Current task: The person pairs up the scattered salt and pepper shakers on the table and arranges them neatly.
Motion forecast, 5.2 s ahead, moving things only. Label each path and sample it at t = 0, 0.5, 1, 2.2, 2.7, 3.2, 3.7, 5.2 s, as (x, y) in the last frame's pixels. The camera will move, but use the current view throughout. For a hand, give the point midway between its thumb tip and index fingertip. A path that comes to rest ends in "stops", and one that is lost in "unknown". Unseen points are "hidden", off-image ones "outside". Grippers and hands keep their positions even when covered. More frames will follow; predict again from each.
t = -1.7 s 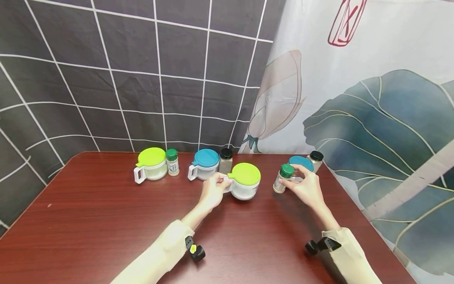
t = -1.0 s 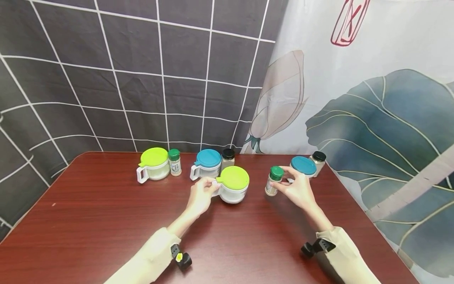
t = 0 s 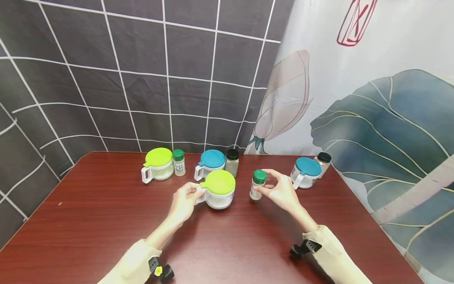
green-lidded seasoning pot: (219, 189) (206, 193) (197, 193) (176, 192) (166, 191) (158, 190) stops
green-capped shaker: (258, 185) (248, 185) (236, 186) (208, 187) (197, 186) (190, 185) (186, 183) (180, 184)
left hand: (206, 191) (192, 195) (182, 196) (159, 197) (149, 196) (141, 196) (142, 194) (141, 189)
right hand: (259, 180) (250, 181) (237, 182) (208, 184) (198, 182) (191, 181) (186, 179) (181, 180)

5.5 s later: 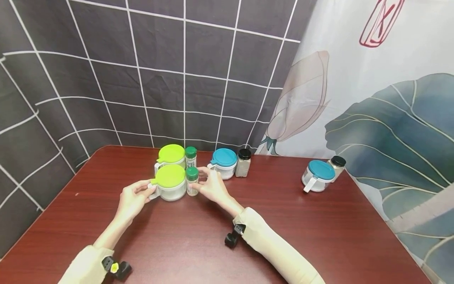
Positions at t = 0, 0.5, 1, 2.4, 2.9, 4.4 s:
left hand: (155, 184) (155, 182) (154, 182) (154, 182) (152, 178) (191, 180)
right hand: (194, 178) (193, 179) (192, 178) (193, 177) (193, 175) (218, 174)

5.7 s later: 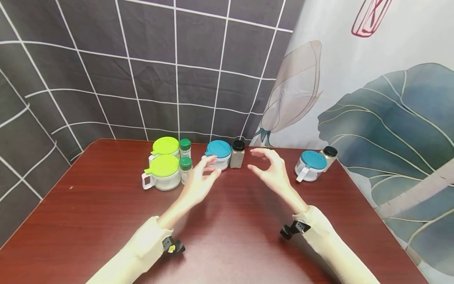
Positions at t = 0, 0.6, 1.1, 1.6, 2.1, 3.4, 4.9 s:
left hand: (220, 164) (235, 165) (245, 166) (251, 168) (254, 171) (268, 171) (293, 168)
right hand: (253, 158) (270, 159) (281, 161) (293, 161) (305, 162) (323, 159) (339, 152)

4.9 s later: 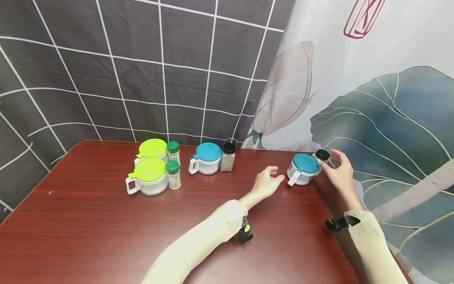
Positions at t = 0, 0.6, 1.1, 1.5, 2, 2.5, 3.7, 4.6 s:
blue-lidded seasoning pot: (303, 169) (303, 169) (303, 169) (304, 169) (304, 169) (301, 168) (294, 170) (291, 171)
left hand: (284, 171) (289, 171) (291, 175) (297, 178) (302, 180) (298, 177) (286, 173) (281, 168)
right hand: (331, 156) (331, 155) (331, 156) (331, 159) (331, 158) (328, 158) (325, 161) (322, 163)

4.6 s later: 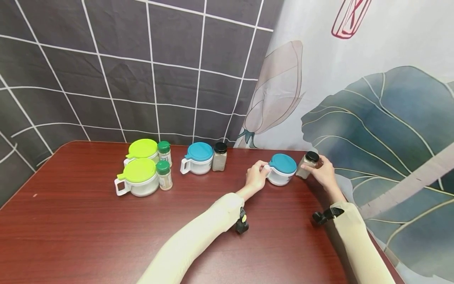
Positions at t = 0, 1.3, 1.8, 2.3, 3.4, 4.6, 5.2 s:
blue-lidded seasoning pot: (282, 170) (281, 171) (278, 170) (271, 171) (255, 174) (228, 180) (210, 182)
black-capped glass shaker: (308, 165) (306, 167) (303, 166) (298, 165) (286, 168) (263, 174) (247, 176)
left hand: (272, 167) (274, 171) (271, 169) (263, 170) (245, 176) (216, 183) (199, 186)
right hand: (313, 162) (313, 164) (309, 162) (303, 161) (291, 165) (267, 172) (249, 173)

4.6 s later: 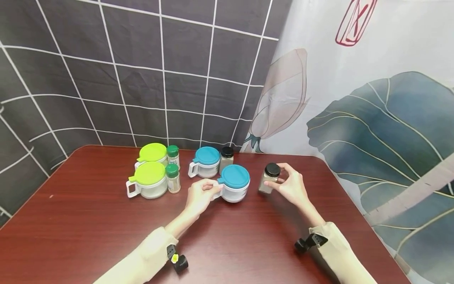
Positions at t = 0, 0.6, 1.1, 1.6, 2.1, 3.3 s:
blue-lidded seasoning pot: (235, 183) (218, 185) (211, 184) (206, 184) stops
black-capped glass shaker: (270, 178) (254, 180) (244, 181) (236, 181) (231, 182) (228, 181)
left hand: (223, 186) (207, 189) (200, 188) (196, 190) (194, 189) (192, 188)
right hand: (273, 176) (256, 177) (246, 178) (237, 178) (232, 178) (230, 180)

